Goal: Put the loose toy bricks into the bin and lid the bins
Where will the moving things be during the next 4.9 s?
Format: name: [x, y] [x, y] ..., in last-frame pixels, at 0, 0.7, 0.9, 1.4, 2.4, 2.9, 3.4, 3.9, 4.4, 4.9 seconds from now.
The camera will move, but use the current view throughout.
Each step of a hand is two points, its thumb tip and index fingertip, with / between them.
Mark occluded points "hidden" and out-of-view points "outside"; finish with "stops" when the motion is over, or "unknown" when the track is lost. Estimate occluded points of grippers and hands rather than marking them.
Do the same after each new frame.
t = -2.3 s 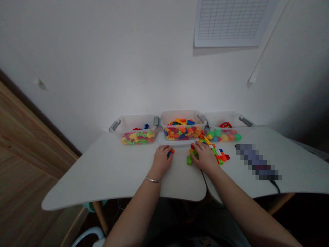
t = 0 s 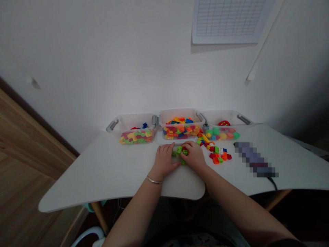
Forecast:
handful of multicolored bricks: [204, 141] [204, 141] [204, 141] [201, 141] [191, 145] [171, 149] [176, 147] stops
handful of mostly red and orange bricks: [220, 156] [220, 156] [220, 156] [220, 156] [220, 156] [220, 156] [220, 156] [213, 152] [208, 150] [202, 145]
left hand: [180, 162]/[175, 144] [174, 156]/[171, 142] [176, 156]/[174, 143] [174, 155]/[173, 146] [166, 152]/[165, 147] [169, 149]/[169, 140] [172, 152]/[172, 144] [174, 155]/[175, 148] [172, 156]/[176, 150] [172, 155]/[177, 151]
right hand: [183, 152]/[181, 148] [189, 145]/[190, 138] [193, 147]/[198, 138] [192, 145]/[198, 139] [187, 145]/[189, 143] [171, 153]/[169, 148] [183, 151]/[184, 144] [201, 151]/[211, 143] [202, 149]/[205, 146] [198, 147]/[198, 144]

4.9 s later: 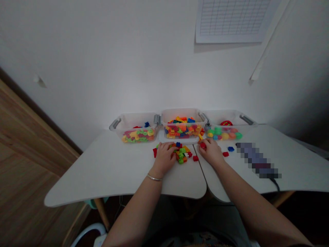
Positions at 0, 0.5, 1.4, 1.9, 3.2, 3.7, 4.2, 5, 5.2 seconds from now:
handful of mostly red and orange bricks: [204, 145] [183, 149] [184, 156] stops
small bunch of red, blue and orange bricks: [228, 152] [228, 152] [228, 152] [216, 148] [202, 137] [201, 136] [200, 140] [199, 146] [199, 146]
left hand: [174, 154]/[179, 150] [178, 156]/[180, 146] [179, 154]/[182, 144] [179, 157]/[184, 151] [175, 151]/[178, 143] [175, 150]/[178, 144] [176, 149]/[178, 140] [177, 151]/[179, 146] [177, 151]/[179, 147]
right hand: [200, 146]/[200, 143] [181, 146]/[180, 143] [189, 147]/[189, 139] [214, 148]/[215, 145] [200, 139]/[201, 132] [200, 136]/[200, 130] unknown

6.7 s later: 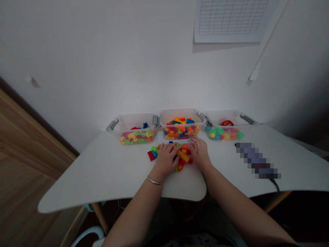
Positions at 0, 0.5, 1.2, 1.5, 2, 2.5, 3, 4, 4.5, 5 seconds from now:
small orange brick: hidden [194, 156] [194, 156] [195, 152] [202, 152] [201, 125] [195, 118] hidden hidden hidden
long yellow brick: [184, 156] [184, 156] [184, 156] [184, 156] [184, 156] [184, 156] [184, 156] [181, 153] [185, 148] [189, 125]
right hand: [191, 146]/[191, 138] [210, 132]/[214, 124] [196, 151]/[193, 145] [192, 154]/[192, 146] [198, 151]/[197, 150] [200, 128]/[202, 128] [196, 118]/[193, 118] [187, 156]/[183, 149] [190, 152]/[188, 147] [193, 129]/[193, 124]

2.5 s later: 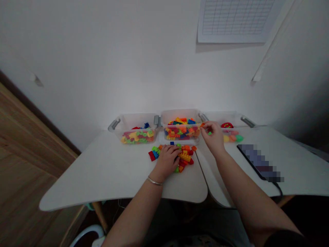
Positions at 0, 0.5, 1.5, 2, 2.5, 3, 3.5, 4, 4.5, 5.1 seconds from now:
small orange brick: [203, 126] [197, 119] hidden hidden hidden hidden hidden hidden hidden hidden
long yellow brick: [186, 158] [186, 158] [182, 154] [186, 149] [190, 125] [183, 112] [179, 122] stops
orange brick: hidden hidden hidden hidden [186, 148] [186, 148] [186, 148] [186, 148] [188, 149] [195, 144]
left hand: [179, 158]/[183, 153] [179, 159]/[182, 154] [178, 157]/[179, 152] [178, 157]/[179, 147] [178, 159]/[181, 150] [177, 159]/[181, 150] [177, 159]/[181, 150] [177, 159]/[181, 150] [176, 160]/[181, 151] [183, 155]/[184, 145]
right hand: [202, 129]/[204, 129] [198, 119]/[195, 119] [188, 158]/[184, 150] [192, 153]/[190, 148] [195, 130]/[194, 124] [186, 115]/[187, 113] [182, 120]/[184, 120] [193, 132]/[190, 131] [188, 152]/[186, 146] [193, 146]/[197, 143]

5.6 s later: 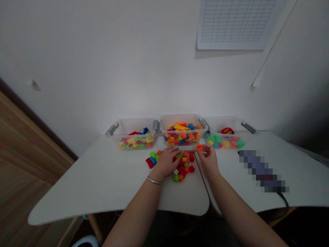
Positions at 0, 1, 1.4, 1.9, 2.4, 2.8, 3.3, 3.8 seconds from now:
orange brick: [200, 148] [197, 126] hidden hidden hidden hidden hidden hidden
small red brick: hidden hidden hidden hidden [193, 158] [193, 156] [205, 128] [194, 125]
right hand: [197, 149]/[202, 146] [192, 125]/[193, 129] [198, 129]/[196, 124] [193, 158]/[190, 154] [192, 161]/[190, 156] [192, 158]/[189, 154] [202, 132]/[202, 127] [191, 126]/[191, 122]

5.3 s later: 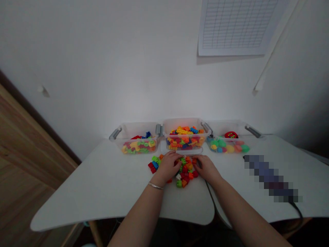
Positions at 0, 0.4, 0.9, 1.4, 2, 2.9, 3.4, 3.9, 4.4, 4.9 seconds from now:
small orange brick: [195, 161] [200, 152] [201, 121] [195, 127] hidden hidden hidden hidden hidden hidden
small orange brick: hidden hidden hidden hidden hidden [191, 161] [195, 154] [199, 128] [190, 130] hidden
right hand: [195, 164]/[191, 159] [198, 153]/[197, 149] [199, 121]/[201, 118] [195, 128]/[194, 124] [187, 165]/[184, 158] [190, 162]/[188, 158] [195, 155]/[194, 151] [199, 130]/[199, 128] [189, 130]/[187, 130] [195, 151]/[191, 147]

